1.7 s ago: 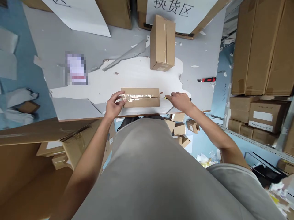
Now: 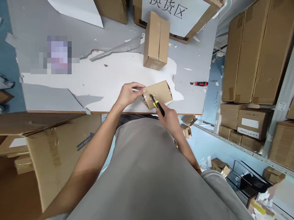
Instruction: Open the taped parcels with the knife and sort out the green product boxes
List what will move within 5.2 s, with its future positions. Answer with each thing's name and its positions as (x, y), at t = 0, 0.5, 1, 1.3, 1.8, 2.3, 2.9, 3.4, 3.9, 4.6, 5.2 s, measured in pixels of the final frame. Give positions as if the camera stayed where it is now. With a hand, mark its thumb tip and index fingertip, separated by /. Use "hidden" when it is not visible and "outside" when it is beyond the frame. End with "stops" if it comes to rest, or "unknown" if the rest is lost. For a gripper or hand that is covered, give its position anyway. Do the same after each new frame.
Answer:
small taped cardboard parcel: (158, 95) (158, 94) (158, 97) (159, 98) (158, 96) (156, 96) (139, 96) (141, 100) (144, 101) (146, 101) (147, 97)
yellow and black utility knife: (158, 105) (148, 104) (148, 107) (150, 108) (151, 112) (178, 92) (161, 96) (160, 104) (161, 109) (168, 109) (168, 106)
left hand: (147, 91)/(145, 88) (147, 91)/(145, 88) (146, 94)/(145, 91) (147, 95)/(146, 92) (145, 92)/(145, 90) (147, 94)/(142, 86) (136, 90)/(128, 84) (140, 96)/(130, 90) (142, 96)/(132, 90) (150, 98)/(148, 97) (161, 98)/(159, 101)
right hand: (158, 107)/(156, 102) (151, 109)/(150, 106) (154, 113)/(151, 111) (156, 115)/(154, 113) (155, 115)/(154, 114) (176, 94)/(175, 92) (160, 99)/(158, 96) (162, 109)/(161, 105) (163, 117)/(161, 108) (168, 112)/(163, 103) (167, 111)/(165, 98)

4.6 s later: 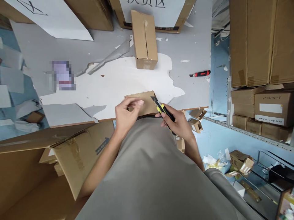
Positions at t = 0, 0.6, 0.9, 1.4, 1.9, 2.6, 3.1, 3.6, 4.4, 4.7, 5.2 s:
small taped cardboard parcel: (142, 103) (140, 100) (142, 103) (141, 104) (127, 107) (130, 99) (130, 101) (132, 103) (135, 105) (138, 105) (136, 99)
yellow and black utility knife: (163, 109) (161, 107) (169, 103) (166, 102) (161, 99) (153, 94) (121, 103) (118, 105) (153, 104) (159, 106) (158, 99)
left hand: (142, 101)/(141, 99) (152, 99)/(152, 102) (126, 90)/(125, 92) (130, 100)/(122, 98) (110, 105)/(107, 102) (111, 100)/(111, 94) (117, 106)/(116, 97) (119, 106)/(117, 99) (118, 107)/(118, 101) (121, 107)/(121, 101) (126, 100)/(120, 92)
right hand: (162, 113)/(158, 103) (160, 112)/(158, 99) (169, 107)/(165, 99) (164, 96)/(163, 98) unknown

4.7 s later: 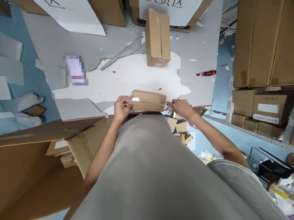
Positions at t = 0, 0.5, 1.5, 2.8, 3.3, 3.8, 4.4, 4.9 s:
small taped cardboard parcel: (148, 101) (147, 95) (148, 99) (144, 93) stops
yellow and black utility knife: (169, 103) (168, 96) (174, 100) (162, 96) (160, 90) (134, 103) (134, 110) (163, 94)
left hand: (133, 103)/(133, 97) (139, 97)/(132, 89) (157, 99)/(157, 93) (127, 100)/(128, 87) (130, 87)/(131, 85) (131, 88)/(131, 86) (130, 88)/(131, 87) (132, 91)/(127, 84)
right hand: (175, 106)/(167, 103) (174, 99)/(166, 96) (180, 103)/(172, 99) (154, 90)/(161, 99) (155, 92)/(158, 88) (134, 105)/(138, 97) (135, 113)/(139, 106) (161, 93)/(160, 92)

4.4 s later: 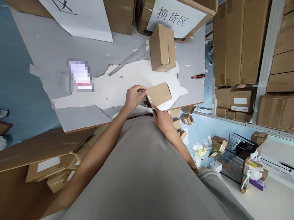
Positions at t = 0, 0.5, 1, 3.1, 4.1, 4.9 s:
yellow and black utility knife: (153, 110) (174, 95) (169, 96) (180, 94) stops
left hand: (147, 92)/(147, 90) (148, 94)/(139, 87) (154, 91)/(143, 86) (144, 93)/(139, 92) (150, 105)/(147, 94) (146, 102)/(147, 86)
right hand: (155, 113)/(155, 107) (173, 94)/(170, 94) (173, 99)/(169, 94) (171, 92)/(168, 90) (164, 92)/(169, 79) (176, 93)/(175, 85)

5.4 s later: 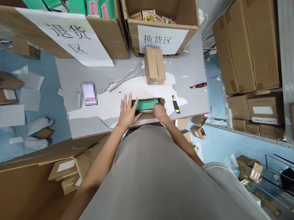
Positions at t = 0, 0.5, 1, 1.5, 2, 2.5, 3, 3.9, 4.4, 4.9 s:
small taped cardboard parcel: (148, 108) (147, 108) (147, 107) (147, 108) (147, 109) (142, 98) stops
green and pink product box: (147, 105) (146, 105) (146, 105) (145, 106) (149, 112) (149, 111) (155, 109) (187, 111) (187, 106) (185, 107)
left hand: (144, 115)/(138, 98) (143, 114)/(138, 97) (141, 112)/(139, 96) (140, 113)/(139, 97) (142, 112)/(134, 93) (142, 127)/(149, 112) (150, 125)/(148, 108) (172, 124)/(165, 110) (170, 118)/(163, 109) (169, 121)/(164, 112)
right hand: (155, 109)/(155, 107) (155, 106)/(153, 101) (156, 104)/(154, 100) (155, 108)/(153, 101) (163, 121)/(164, 111) (145, 125)/(150, 114) (157, 105)/(179, 75) (199, 95)/(192, 87) (198, 88)/(194, 86) (198, 90)/(193, 87)

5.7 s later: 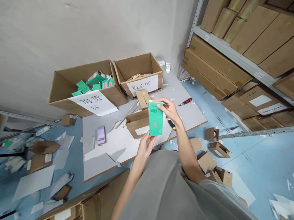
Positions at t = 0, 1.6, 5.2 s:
green and pink product box: (156, 118) (154, 118) (99, 85)
left hand: (149, 130)/(150, 130) (147, 106)/(153, 106) unknown
right hand: (156, 104)/(154, 104) (155, 130)/(158, 123) unknown

